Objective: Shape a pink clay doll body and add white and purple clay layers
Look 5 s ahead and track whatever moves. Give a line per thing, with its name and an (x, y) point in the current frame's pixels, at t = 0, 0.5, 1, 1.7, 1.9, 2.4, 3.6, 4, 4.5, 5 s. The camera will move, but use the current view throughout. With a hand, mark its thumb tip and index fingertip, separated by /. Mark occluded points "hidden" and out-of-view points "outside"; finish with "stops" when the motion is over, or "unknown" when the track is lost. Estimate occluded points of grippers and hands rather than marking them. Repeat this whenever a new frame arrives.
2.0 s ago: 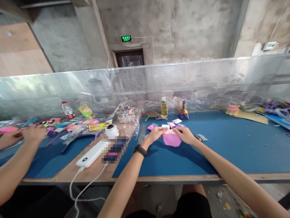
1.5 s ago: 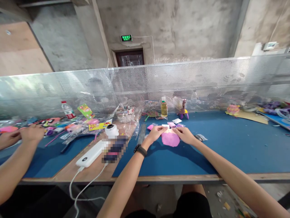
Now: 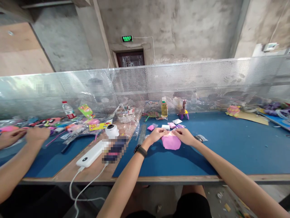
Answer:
pink clay doll body with cream top: (171, 141) (172, 141) (171, 141) (172, 140) (172, 140) (171, 135) (173, 130) stops
left hand: (171, 131)/(166, 136) (171, 133)/(166, 137) (170, 132)/(167, 137) (169, 130)/(167, 136) (171, 133)/(169, 135) (171, 133)/(170, 132) (169, 129)/(168, 135) (169, 128)/(169, 130) stops
right hand: (173, 131)/(179, 137) (173, 131)/(179, 137) (173, 131)/(179, 137) (173, 130)/(179, 136) (173, 130)/(177, 136) (174, 131)/(176, 135) (175, 127)/(177, 131) stops

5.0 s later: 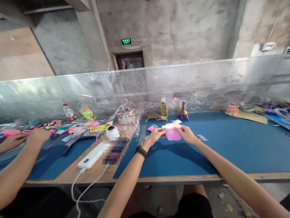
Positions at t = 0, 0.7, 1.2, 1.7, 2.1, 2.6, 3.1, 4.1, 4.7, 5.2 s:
pink clay doll body with cream top: (173, 133) (172, 133) (172, 135) (172, 135) (171, 136) (172, 137) (172, 137) (171, 138) (170, 139) (172, 141)
right hand: (175, 129)/(176, 132) (174, 130)/(175, 133) (173, 131)/(175, 134) (172, 131)/(175, 135) (172, 131)/(176, 136) (172, 132)/(175, 136) (172, 132)/(174, 135) (172, 131)/(175, 137) stops

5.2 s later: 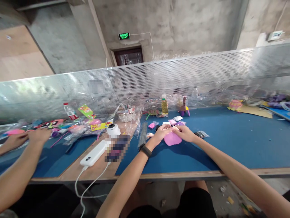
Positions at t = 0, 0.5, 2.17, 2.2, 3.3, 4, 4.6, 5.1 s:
pink clay doll body with cream top: (173, 137) (174, 137) (175, 131) (175, 130) (171, 128) stops
right hand: (173, 130)/(178, 134) (175, 126)/(176, 132) (173, 129)/(172, 128) (172, 129)/(172, 127) (172, 132)/(172, 130) (173, 129)/(175, 130) stops

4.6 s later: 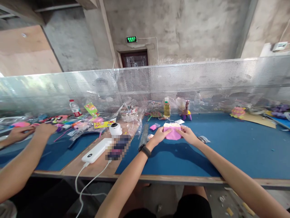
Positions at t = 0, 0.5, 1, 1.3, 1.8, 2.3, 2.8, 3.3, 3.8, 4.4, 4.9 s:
pink clay doll body with cream top: (172, 132) (173, 133) (173, 134) (174, 135) (174, 136) (174, 137) (174, 138) (174, 137) (173, 136) (173, 134) (173, 133)
left hand: (174, 129)/(172, 131) (174, 130)/(173, 133) (173, 128)/(172, 131) (173, 129)/(173, 132) (173, 129)/(173, 131) (174, 131)/(174, 130) (174, 131)/(173, 134) (171, 127)/(169, 134) (172, 128)/(169, 135) (170, 126)/(169, 133) (169, 125)/(169, 132)

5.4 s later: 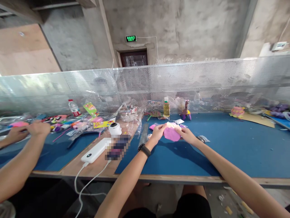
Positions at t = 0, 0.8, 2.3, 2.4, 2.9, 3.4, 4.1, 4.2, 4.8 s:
pink clay doll body with cream top: (172, 132) (173, 134) (173, 137) (173, 137) (172, 138) (172, 138) (171, 138) stops
left hand: (168, 124)/(168, 129) (169, 125)/(170, 130) (174, 132)/(173, 133) (174, 131)/(173, 133) (173, 129)/(168, 134) (175, 134)/(174, 132) (174, 131)/(172, 134) (174, 131)/(171, 134) (172, 128)/(172, 128)

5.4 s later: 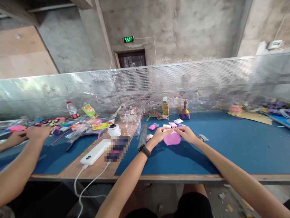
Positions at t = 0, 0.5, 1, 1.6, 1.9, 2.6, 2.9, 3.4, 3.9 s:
pink clay doll body with cream top: (172, 137) (172, 137) (172, 137) (172, 137) (172, 133) (170, 127) (172, 131) stops
left hand: (173, 131)/(173, 130) (172, 130)/(173, 130) (172, 130)/(173, 131) (174, 135)/(174, 133) (173, 132)/(172, 130) (171, 128)/(172, 128) (172, 128)/(172, 130) (169, 125)/(170, 131) (168, 126)/(168, 133)
right hand: (175, 129)/(177, 135) (175, 129)/(173, 132) (174, 130)/(174, 134) (175, 129)/(176, 134) (175, 130)/(178, 135) (173, 132)/(171, 129) (177, 126)/(177, 132) (176, 127)/(178, 132) (175, 130)/(176, 134)

